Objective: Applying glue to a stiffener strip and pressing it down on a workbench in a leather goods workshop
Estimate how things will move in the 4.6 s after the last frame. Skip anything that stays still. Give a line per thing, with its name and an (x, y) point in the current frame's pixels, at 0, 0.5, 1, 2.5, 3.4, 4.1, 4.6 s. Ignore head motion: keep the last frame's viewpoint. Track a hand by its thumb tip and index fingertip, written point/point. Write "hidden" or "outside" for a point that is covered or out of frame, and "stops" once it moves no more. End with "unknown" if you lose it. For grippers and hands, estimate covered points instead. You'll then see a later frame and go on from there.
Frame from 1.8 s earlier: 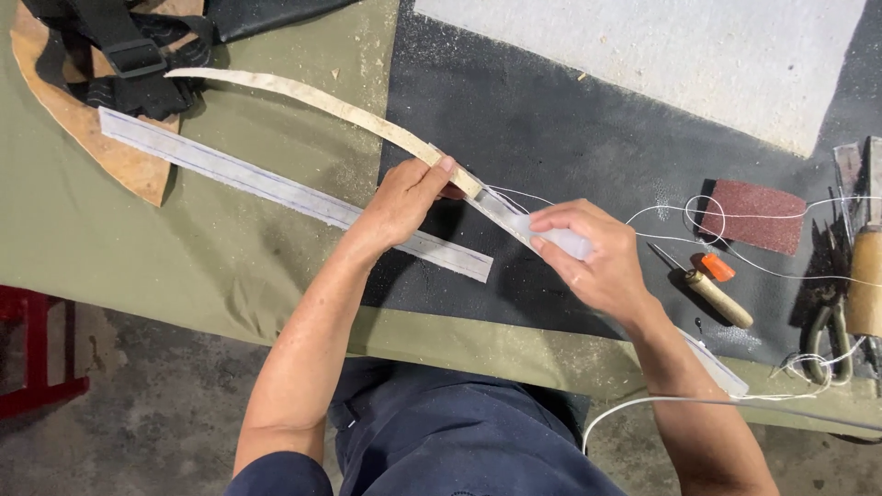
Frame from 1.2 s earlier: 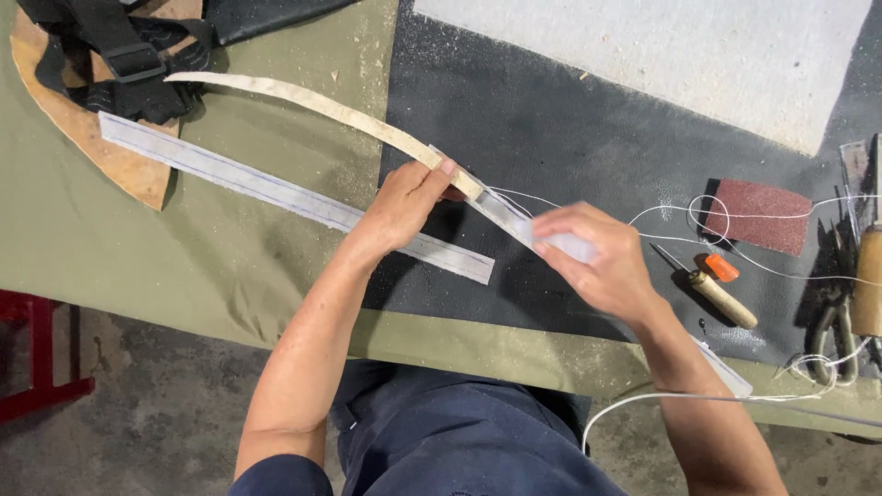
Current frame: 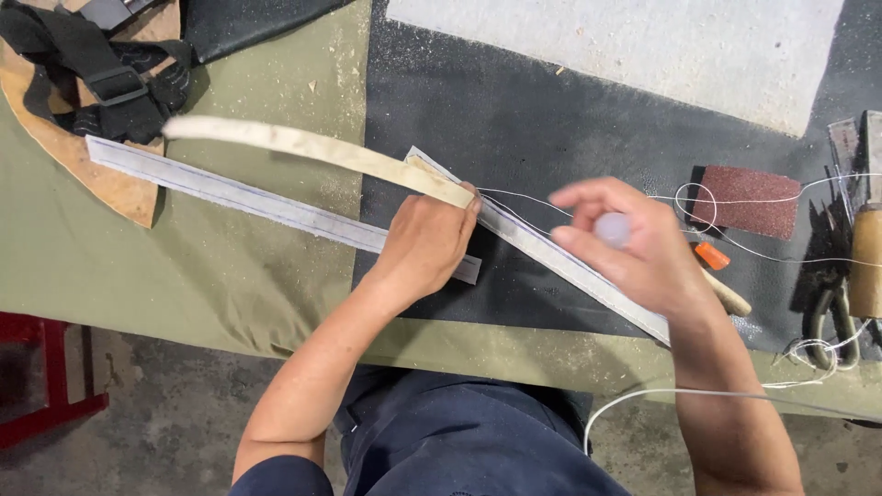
tan stiffener strip: (375, 164) (463, 301) (570, 293) (569, 274) (569, 272) (564, 267) (560, 265)
white lined backing strip: (549, 254) (540, 249) (537, 242) (530, 236) stops
small translucent glue bottle: (611, 230) (592, 271) (560, 242) (563, 230) (570, 233) stops
left hand: (478, 199)/(469, 201) (503, 245)/(480, 211) (490, 241)/(479, 207) (492, 258)/(488, 215) (505, 270)/(504, 221) (511, 289)/(504, 220) (485, 269)/(466, 195)
right hand: (560, 234)/(558, 203) (537, 235)/(518, 257) (528, 264)/(531, 238) (541, 241)/(548, 252) stops

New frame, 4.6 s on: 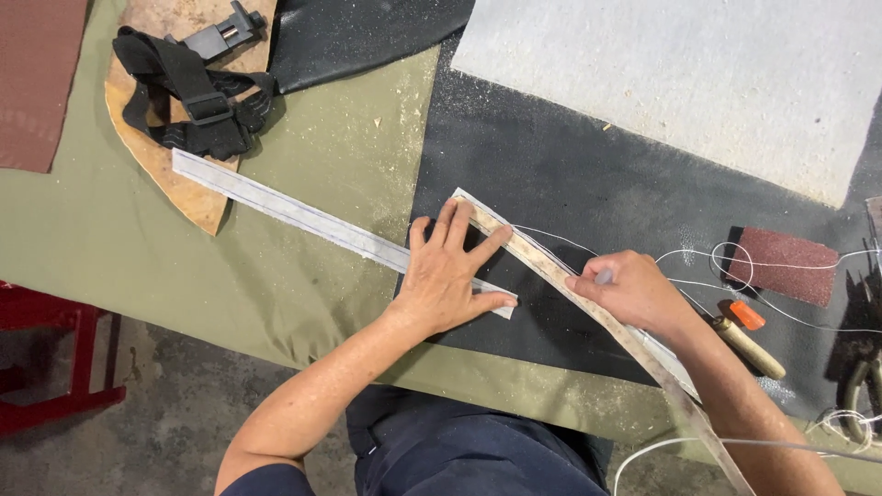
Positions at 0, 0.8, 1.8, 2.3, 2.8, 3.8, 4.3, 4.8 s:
tan stiffener strip: (593, 309) (594, 309) (617, 325) (617, 335) (501, 253) (478, 231) stops
white lined backing strip: (568, 274) (570, 274) (588, 288) (578, 289) (601, 306) (584, 294) (577, 288) (584, 293)
small translucent glue bottle: (604, 277) (604, 274) (636, 302) (626, 294) (665, 287) (615, 307) (608, 300) (629, 312)
left hand: (520, 306)/(506, 233) (524, 295)/(509, 234) (559, 334)/(545, 264) (576, 314)/(549, 280) (567, 281)/(554, 280) (547, 258)/(531, 285) (548, 252)/(533, 282) (545, 256)/(530, 289)
right hand: (567, 283)/(583, 300) (572, 279)/(588, 295) (603, 311)/(614, 325) (578, 298)/(594, 321) (628, 268)/(628, 275) (585, 299)/(593, 285) (581, 287)/(583, 279) (597, 295)/(602, 290)

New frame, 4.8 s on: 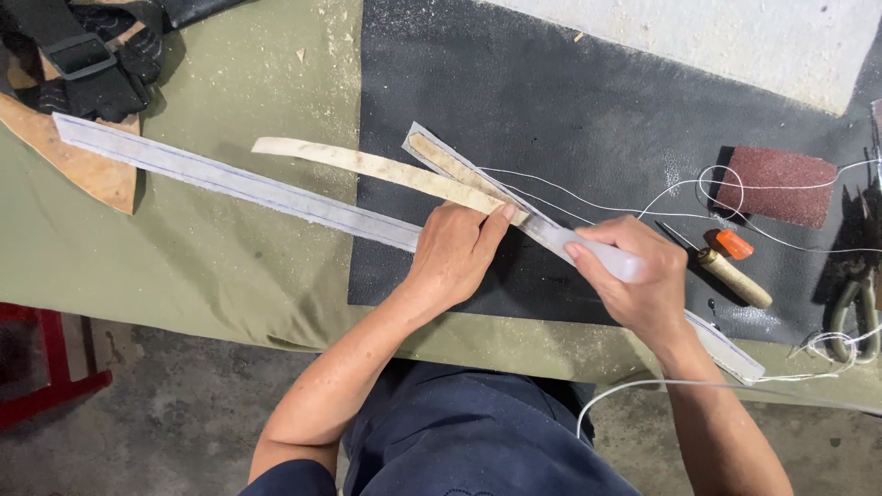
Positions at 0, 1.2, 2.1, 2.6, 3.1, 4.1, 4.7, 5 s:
tan stiffener strip: (433, 183) (434, 188) (435, 189) (435, 191) (433, 191) (578, 297) (602, 274) (598, 272)
white lined backing strip: (557, 241) (575, 249) (578, 253) (578, 252) (577, 251) (569, 248) stops
small translucent glue bottle: (606, 258) (637, 280) (633, 283) (651, 290) (667, 297) (653, 292) (665, 285) (662, 285)
left hand: (510, 204)/(498, 242) (522, 200)/(508, 229) (524, 202)/(510, 231) (519, 206)/(510, 230) (510, 211)/(504, 234) (551, 271)/(533, 225) (531, 274)/(534, 231) (533, 281)/(537, 232)
right hand: (571, 242)/(576, 235) (601, 265)/(604, 259) (603, 268)/(599, 264) (617, 275)/(614, 274) (629, 279)/(634, 282) (617, 226)/(580, 272) (623, 296)/(623, 305) (628, 295)/(629, 303)

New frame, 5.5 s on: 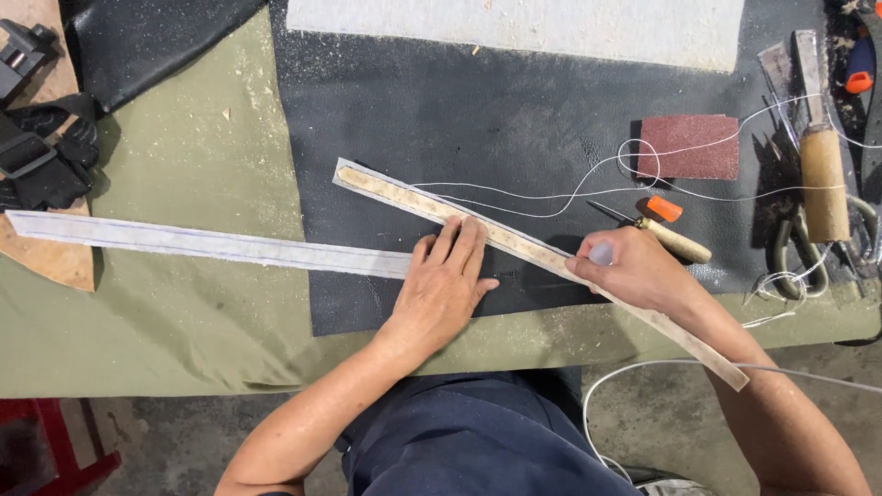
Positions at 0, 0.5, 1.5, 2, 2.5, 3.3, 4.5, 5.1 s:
left hand: (500, 284)/(490, 235) (523, 300)/(510, 243) (554, 317)/(533, 252) (562, 330)/(539, 257) (553, 326)/(544, 255) (496, 296)/(475, 223) (524, 292)/(507, 238) (549, 305)/(536, 250)
right hand: (572, 270)/(579, 279) (571, 264)/(578, 272) (568, 264)/(577, 267) (569, 266)/(578, 266) (569, 262)/(579, 265) (568, 259)/(587, 277) (566, 265)/(578, 268) (564, 261)/(575, 261)

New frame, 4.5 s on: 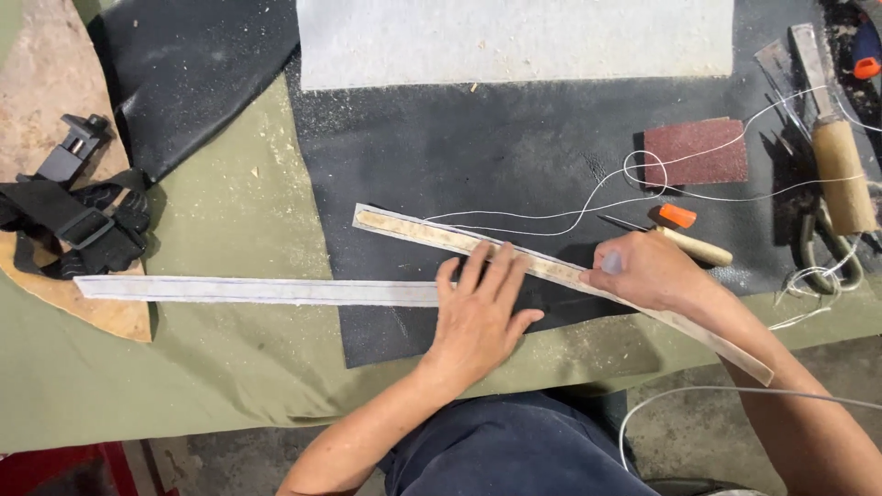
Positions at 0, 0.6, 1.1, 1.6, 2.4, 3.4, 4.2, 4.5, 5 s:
tan stiffener strip: (562, 273) (564, 273) (565, 273) (565, 274) (563, 273) (458, 219) (444, 219) (424, 203) (413, 205)
white lined backing strip: (529, 255) (537, 256) (537, 258) (535, 257) (531, 254) (457, 214) (450, 215) (469, 226) (461, 226)
small translucent glue bottle: (612, 262) (607, 261) (606, 262) (604, 263) (612, 261) (538, 219) (537, 239) (567, 207) (519, 235)
left hand: (543, 313)/(521, 261) (569, 323)/(552, 269) (563, 330)/(550, 271) (584, 337)/(561, 271) (409, 227)/(371, 203) (413, 218)/(404, 204) (487, 241)/(478, 232) (463, 220)/(462, 238) (450, 215)/(454, 241)
right hand: (584, 280)/(597, 282) (581, 277)/(593, 275) (583, 276)/(594, 276) (582, 277)/(592, 277) (588, 279)/(598, 280) (513, 242)/(526, 243) (490, 260)/(508, 271) (546, 169)/(532, 181) (485, 227)/(488, 223)

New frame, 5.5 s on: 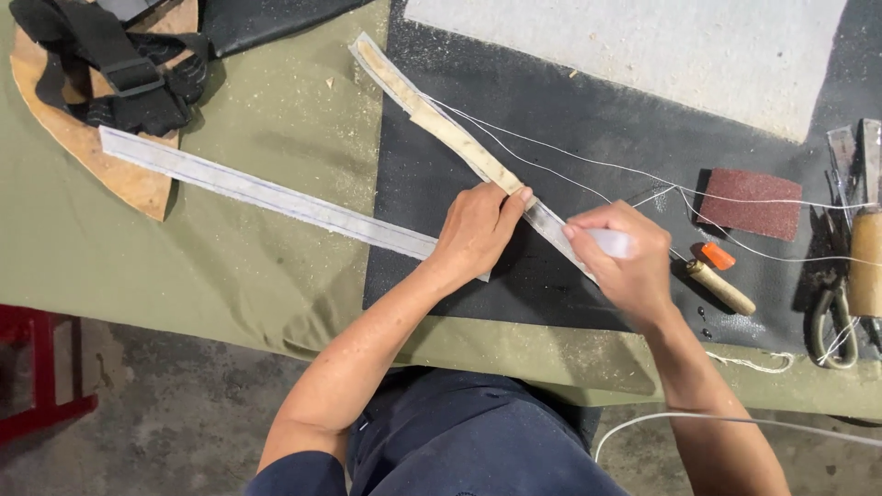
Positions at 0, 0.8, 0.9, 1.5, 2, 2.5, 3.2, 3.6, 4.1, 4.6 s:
tan stiffener strip: (477, 157) (480, 162) (481, 163) (491, 163) (496, 167) (498, 168) (496, 168) (497, 169) (497, 168) (498, 179)
small translucent glue bottle: (605, 241) (607, 239) (629, 253) (630, 254) (614, 246) (615, 256) (624, 258) (637, 260) (627, 265) (666, 263)
left hand: (523, 188)/(513, 215) (527, 196)/(512, 223) (529, 197)/(511, 224) (534, 206)/(516, 228) (542, 203)/(523, 224) (546, 203)/(529, 215) (545, 208)/(529, 209) (543, 209)/(531, 208) (541, 209)/(534, 209) (546, 230)/(538, 219)
right hand: (568, 223)/(569, 227) (575, 227)/(578, 227) (590, 241)/(592, 241) (596, 242)/(602, 238) (583, 236)/(589, 234) (583, 242)/(586, 240) (593, 243)/(594, 245) (606, 246)/(607, 252) (595, 247)/(596, 253) (623, 235)/(623, 259)

